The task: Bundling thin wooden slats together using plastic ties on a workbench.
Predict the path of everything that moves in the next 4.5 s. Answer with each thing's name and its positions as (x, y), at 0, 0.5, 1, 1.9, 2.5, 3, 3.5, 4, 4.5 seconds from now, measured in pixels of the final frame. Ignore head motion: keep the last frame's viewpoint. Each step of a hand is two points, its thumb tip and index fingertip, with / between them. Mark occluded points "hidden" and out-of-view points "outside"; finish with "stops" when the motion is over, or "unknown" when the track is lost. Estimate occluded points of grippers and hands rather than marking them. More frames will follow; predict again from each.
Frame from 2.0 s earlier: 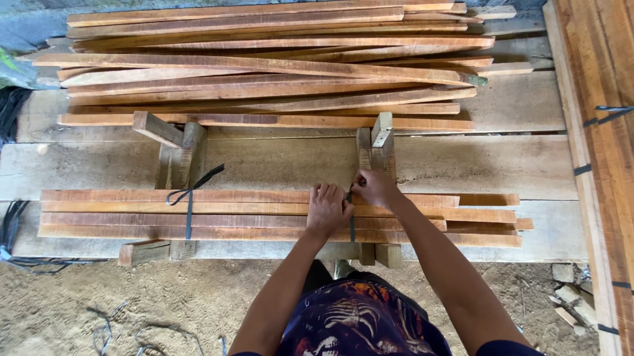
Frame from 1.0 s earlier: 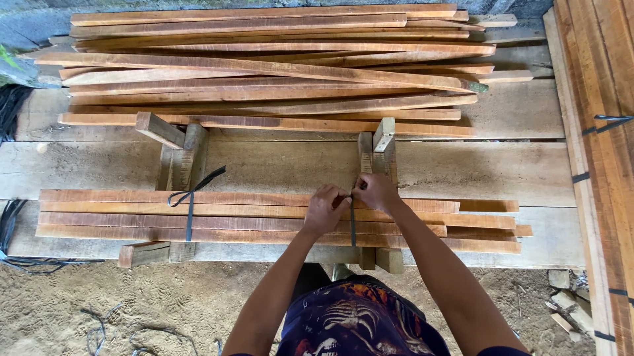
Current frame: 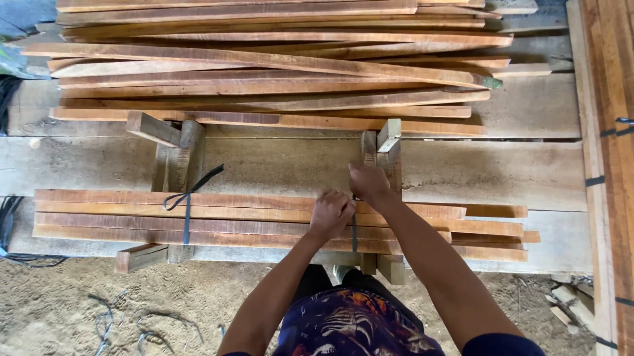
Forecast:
tied bundle of wooden slats: (282, 222) (282, 222) (280, 220) (277, 203) (276, 187) (267, 186) (270, 183) (276, 183) (281, 183)
black plastic tie: (355, 210) (354, 214) (353, 218) (358, 193) (355, 195) (353, 196) (356, 192) (365, 190) hidden
left hand: (353, 199)/(344, 212) (341, 212)/(341, 213) (222, 217)/(219, 196) (217, 213)/(238, 187) (227, 198)/(217, 172) (265, 197)/(248, 171) (261, 197)/(241, 174) (272, 196)/(257, 172) (396, 208)/(389, 169)
right hand: (354, 176)/(354, 170) (361, 182)/(361, 167) (302, 207)/(313, 192) (338, 223)/(322, 191) (320, 207)/(337, 184) (271, 204)/(292, 181) (285, 199)/(296, 176) (432, 207)/(436, 182) (450, 208)/(457, 181)

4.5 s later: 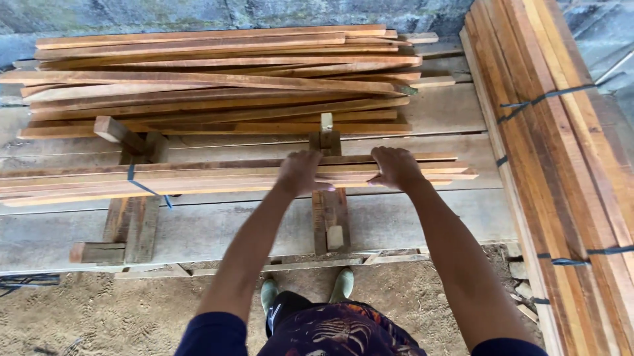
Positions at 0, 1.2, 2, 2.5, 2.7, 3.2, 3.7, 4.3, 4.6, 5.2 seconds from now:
tied bundle of wooden slats: (223, 178) (235, 181) (217, 184) (204, 182) (205, 180) (204, 177) (195, 182) (166, 176) (150, 174) (151, 176)
black plastic tie: hidden hidden (297, 178) (288, 171) (283, 168) (279, 164) (273, 171) (219, 168) (193, 163) (193, 168)
left hand: (329, 190)/(320, 158) (350, 178)/(333, 159) (258, 191)/(255, 163) (176, 195)/(157, 166) (171, 196)/(161, 164) (169, 193)/(156, 165) (155, 193)/(149, 166) (23, 197)/outside (31, 196)/(4, 179) outside
right hand: (374, 184)/(376, 160) (377, 185)/(375, 158) (351, 191)/(365, 166) (259, 193)/(258, 161) (252, 180)/(251, 162) (251, 179)/(249, 161) (243, 187)/(252, 164) (112, 191)/(132, 164) (103, 190)/(114, 165) (93, 183)/(126, 167)

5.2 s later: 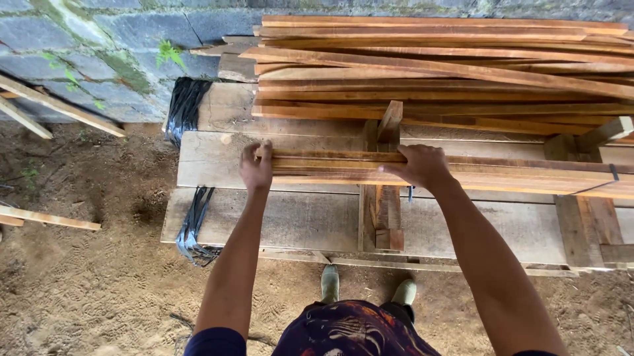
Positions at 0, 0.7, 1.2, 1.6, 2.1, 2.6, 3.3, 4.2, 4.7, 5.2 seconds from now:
tied bundle of wooden slats: (505, 174) (509, 176) (519, 177) (516, 180) (511, 184) (507, 179) (504, 179) (509, 178) (502, 175) (502, 174)
black plastic tie: (614, 173) (609, 176) (619, 177) outside outside hidden hidden (607, 181) (594, 180) (592, 164)
left hand: (272, 143)/(262, 145) (268, 144)/(267, 152) (275, 141)/(273, 142) (378, 169)/(361, 153) (442, 191)/(431, 162) (452, 186)/(446, 160) (454, 188)/(444, 162) (451, 176)/(444, 147) (461, 178)/(459, 153) (445, 204)/(451, 158)
right hand: (383, 171)/(402, 158) (352, 182)/(373, 158) (353, 179)/(375, 156) (404, 183)/(414, 161) (492, 193)/(497, 171) (554, 193)/(568, 174) (545, 191)/(562, 169) (535, 186)/(564, 153) (509, 178)/(522, 153) (536, 205)/(555, 162)

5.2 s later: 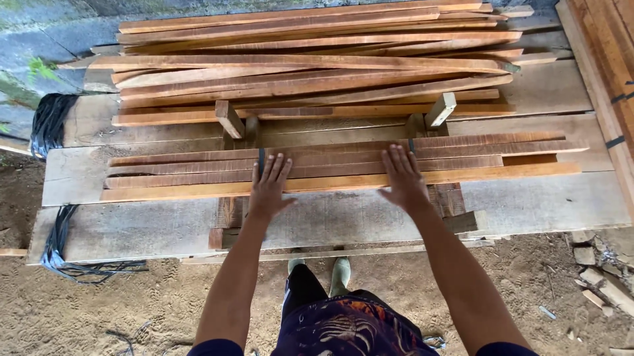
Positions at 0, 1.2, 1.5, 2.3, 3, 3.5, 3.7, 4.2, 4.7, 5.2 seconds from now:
tied bundle of wooden slats: (342, 167) (342, 137) (349, 144) (343, 143) (344, 144) (342, 144) (341, 146) (341, 183) (338, 202) (337, 197)
black plastic tie: (412, 148) (425, 129) (429, 138) (432, 128) (434, 131) (431, 129) (431, 134) (434, 171) (435, 187) (425, 181)
left hand: (297, 202)/(290, 159) (295, 146)/(293, 120) (334, 134)/(335, 125) (279, 158)/(287, 130) (314, 157)/(294, 138) (305, 158)/(297, 132) (303, 162)/(295, 139) (305, 198)/(296, 171) (306, 216)/(294, 188) (305, 204)/(297, 170)
right hand: (380, 192)/(384, 151) (375, 154)/(382, 117) (344, 159)/(343, 129) (392, 156)/(389, 129) (358, 156)/(377, 138) (364, 158)/(370, 133) (366, 158)/(370, 136) (369, 193)/(370, 171) (361, 214)/(370, 188) (362, 198)/(369, 165)

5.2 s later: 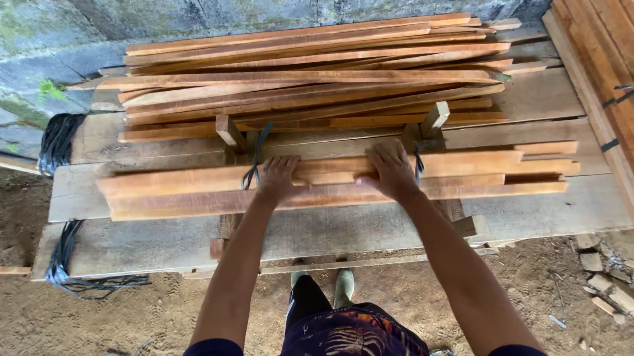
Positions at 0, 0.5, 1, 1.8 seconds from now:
tied bundle of wooden slats: (337, 181) (338, 173) (342, 165) (344, 164)
black plastic tie: (418, 162) (411, 163) (412, 153) (412, 137)
left hand: (307, 190)/(299, 157) (307, 178)/(295, 156) (310, 174)/(298, 149) (311, 189)/(319, 190)
right hand: (360, 181)/(365, 149) (362, 172)/(372, 148) (365, 164)/(372, 140) (355, 138)/(371, 148)

